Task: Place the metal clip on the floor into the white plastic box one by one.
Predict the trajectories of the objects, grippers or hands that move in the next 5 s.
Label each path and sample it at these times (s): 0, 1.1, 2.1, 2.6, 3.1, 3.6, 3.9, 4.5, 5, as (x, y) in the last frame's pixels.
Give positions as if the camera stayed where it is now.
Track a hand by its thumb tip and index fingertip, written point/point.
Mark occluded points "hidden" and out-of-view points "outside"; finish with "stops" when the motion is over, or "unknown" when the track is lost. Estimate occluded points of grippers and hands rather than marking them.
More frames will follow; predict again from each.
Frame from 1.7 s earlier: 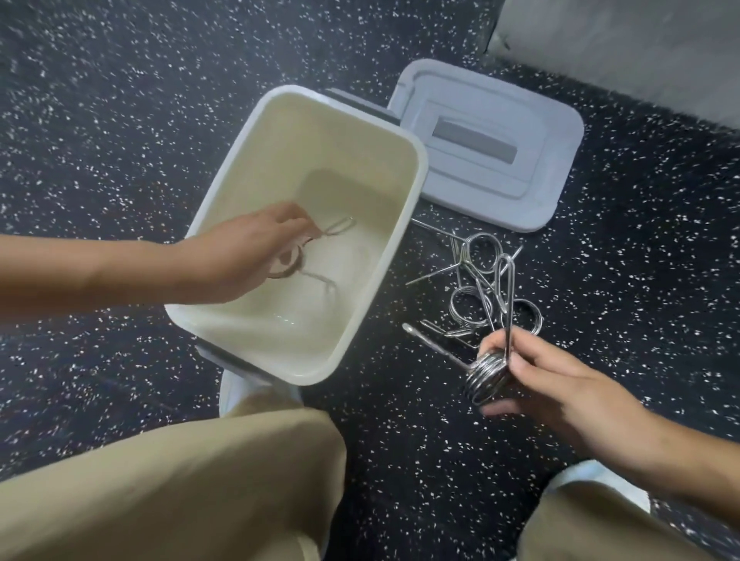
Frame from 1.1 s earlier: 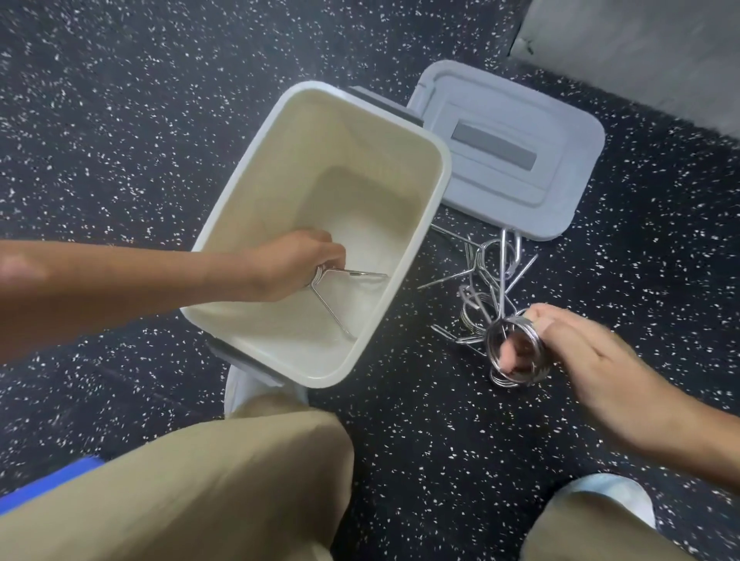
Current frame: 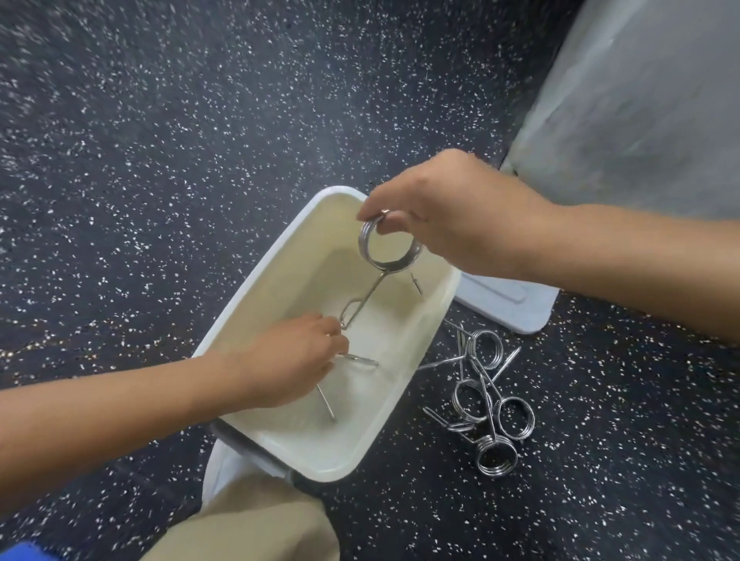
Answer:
metal spring clip: (326, 376) (316, 358) stops
metal spring clip: (387, 257) (365, 332) (340, 297) stops
metal spring clip: (479, 350) (479, 350) (479, 350) (479, 350) (486, 351) (480, 356) (490, 355) (520, 351) (397, 311)
metal spring clip: (493, 449) (493, 449) (493, 449) (495, 449) (493, 446) (497, 477) (516, 468) (539, 442) (521, 415)
left hand: (333, 360)/(343, 349) (306, 343)/(303, 354) (473, 382)/(456, 385) (489, 395)/(478, 382) (458, 346)/(486, 347) (466, 352)/(483, 353) (482, 347)/(494, 351) (537, 359)/(525, 348) (414, 315)/(398, 308)
right hand: (391, 216)/(359, 212) (336, 288)/(325, 285) (538, 356)/(519, 345) (495, 457)/(492, 434) (497, 450)/(496, 430) (506, 484)/(502, 462) (525, 476)/(521, 454) (547, 434)/(548, 424) (524, 402)/(528, 394)

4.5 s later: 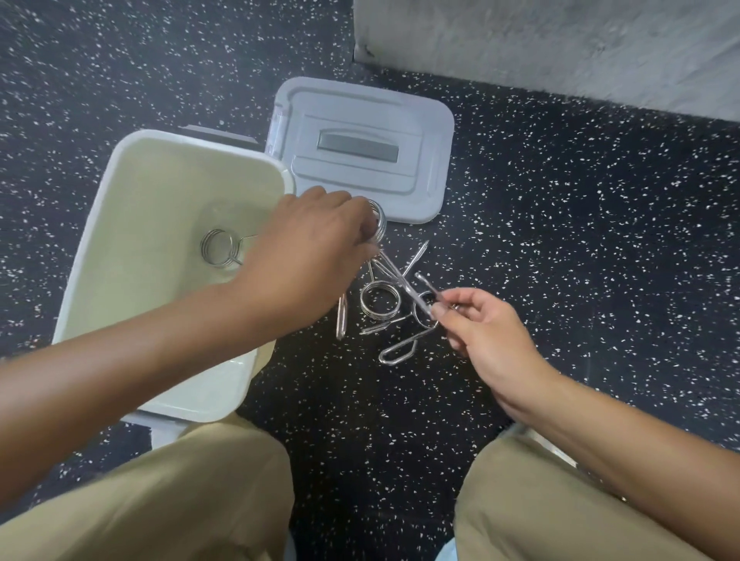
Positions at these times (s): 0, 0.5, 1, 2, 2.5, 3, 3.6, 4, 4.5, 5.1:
metal spring clip: (369, 237) (201, 239) (182, 297) (189, 307) stops
metal spring clip: (435, 318) (388, 298) (371, 305) (267, 262) (155, 219) (207, 241) (212, 251) (219, 245) stops
left hand: (378, 237)/(367, 232) (213, 237)/(200, 236) (180, 296)/(173, 310) (166, 305)/(144, 325) (112, 282)/(109, 305) (126, 289)/(126, 310) (141, 290)/(140, 312) (201, 273)/(192, 294) (354, 263)/(329, 275) (370, 289)/(364, 307)
right hand: (434, 307)/(434, 298) (378, 284)/(383, 275) (365, 295)/(354, 284) (259, 239)/(190, 237) (158, 223)/(122, 211) (217, 240)/(206, 242) (213, 253)/(199, 253) (203, 218)/(204, 222) (398, 268)/(394, 273) (412, 307)/(405, 292)

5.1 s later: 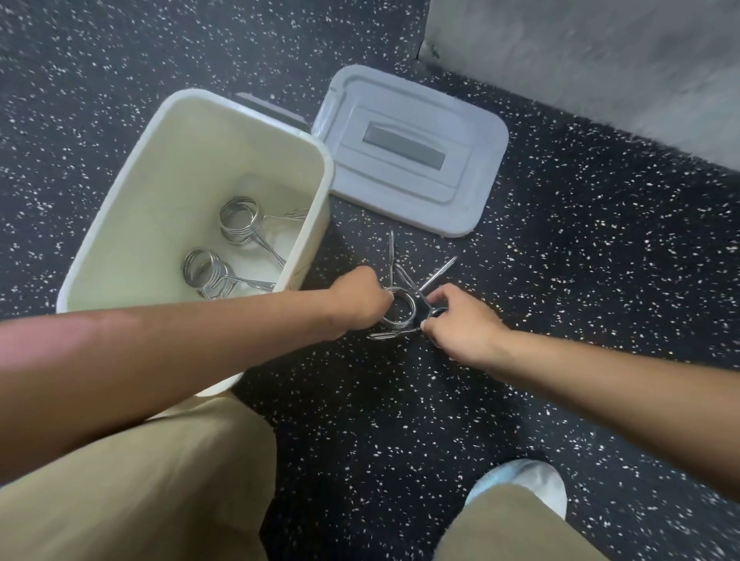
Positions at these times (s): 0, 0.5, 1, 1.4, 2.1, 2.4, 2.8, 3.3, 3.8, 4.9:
metal spring clip: (399, 303) (404, 315) (401, 308) (347, 294) (203, 259) (191, 263) (204, 263) (189, 253) stops
metal spring clip: (434, 317) (433, 336) (425, 319) (423, 310) (376, 260) (359, 259) (343, 264) (264, 203) (210, 190) (212, 202)
left hand: (387, 293)/(378, 310) (393, 307)/(392, 317) (387, 314)/(381, 315) (328, 325)/(315, 317) (181, 281)/(162, 270) (168, 278)/(165, 274) (171, 272)/(186, 274) (179, 283)/(164, 284) (161, 288)/(136, 287) (173, 278)/(153, 282)
right hand: (427, 321)/(423, 304) (433, 323)/(418, 330) (432, 336)/(436, 317) (412, 300)/(434, 270) (384, 235)/(380, 229) (367, 232)/(362, 228) (350, 237)/(345, 231) (266, 163)/(256, 164) (196, 150)/(203, 161) (235, 138)/(239, 142)

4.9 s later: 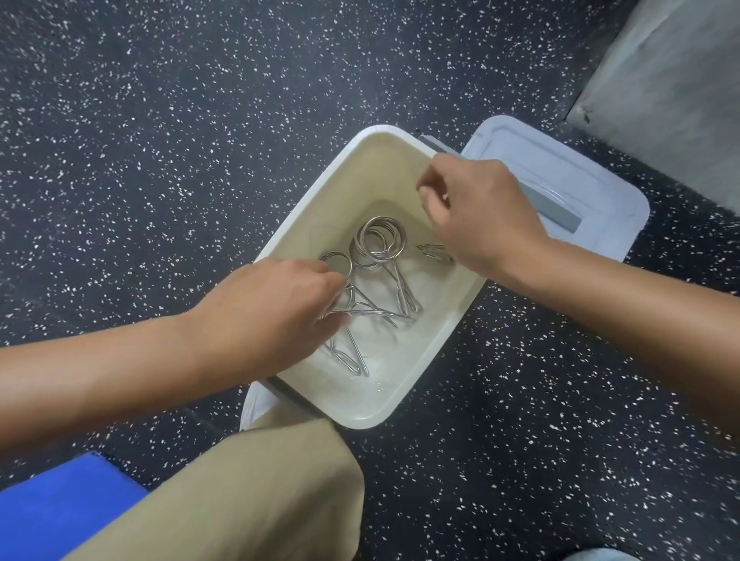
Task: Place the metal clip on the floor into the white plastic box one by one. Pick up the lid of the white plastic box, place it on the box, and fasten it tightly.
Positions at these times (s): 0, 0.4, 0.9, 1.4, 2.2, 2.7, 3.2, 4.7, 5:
plastic box lid with gray handle: (542, 206) (542, 206) (541, 207) (559, 221) (589, 266) (461, 303) (395, 281) (370, 270) (369, 270)
left hand: (354, 309)/(326, 306) (401, 308)/(362, 305) (446, 280)/(405, 282) (445, 280)/(401, 279) (426, 304)/(377, 296) (349, 239)/(341, 262) (327, 267)/(312, 221) (296, 386)/(350, 317) (331, 381)/(351, 324)
right hand: (430, 183)/(423, 185) (537, 185)/(533, 184) (534, 204)/(552, 197) (547, 214)/(578, 202) (594, 242)/(618, 287) (485, 298)/(488, 316) (407, 267)/(404, 274) (441, 179)/(457, 158) (442, 179)/(462, 155)

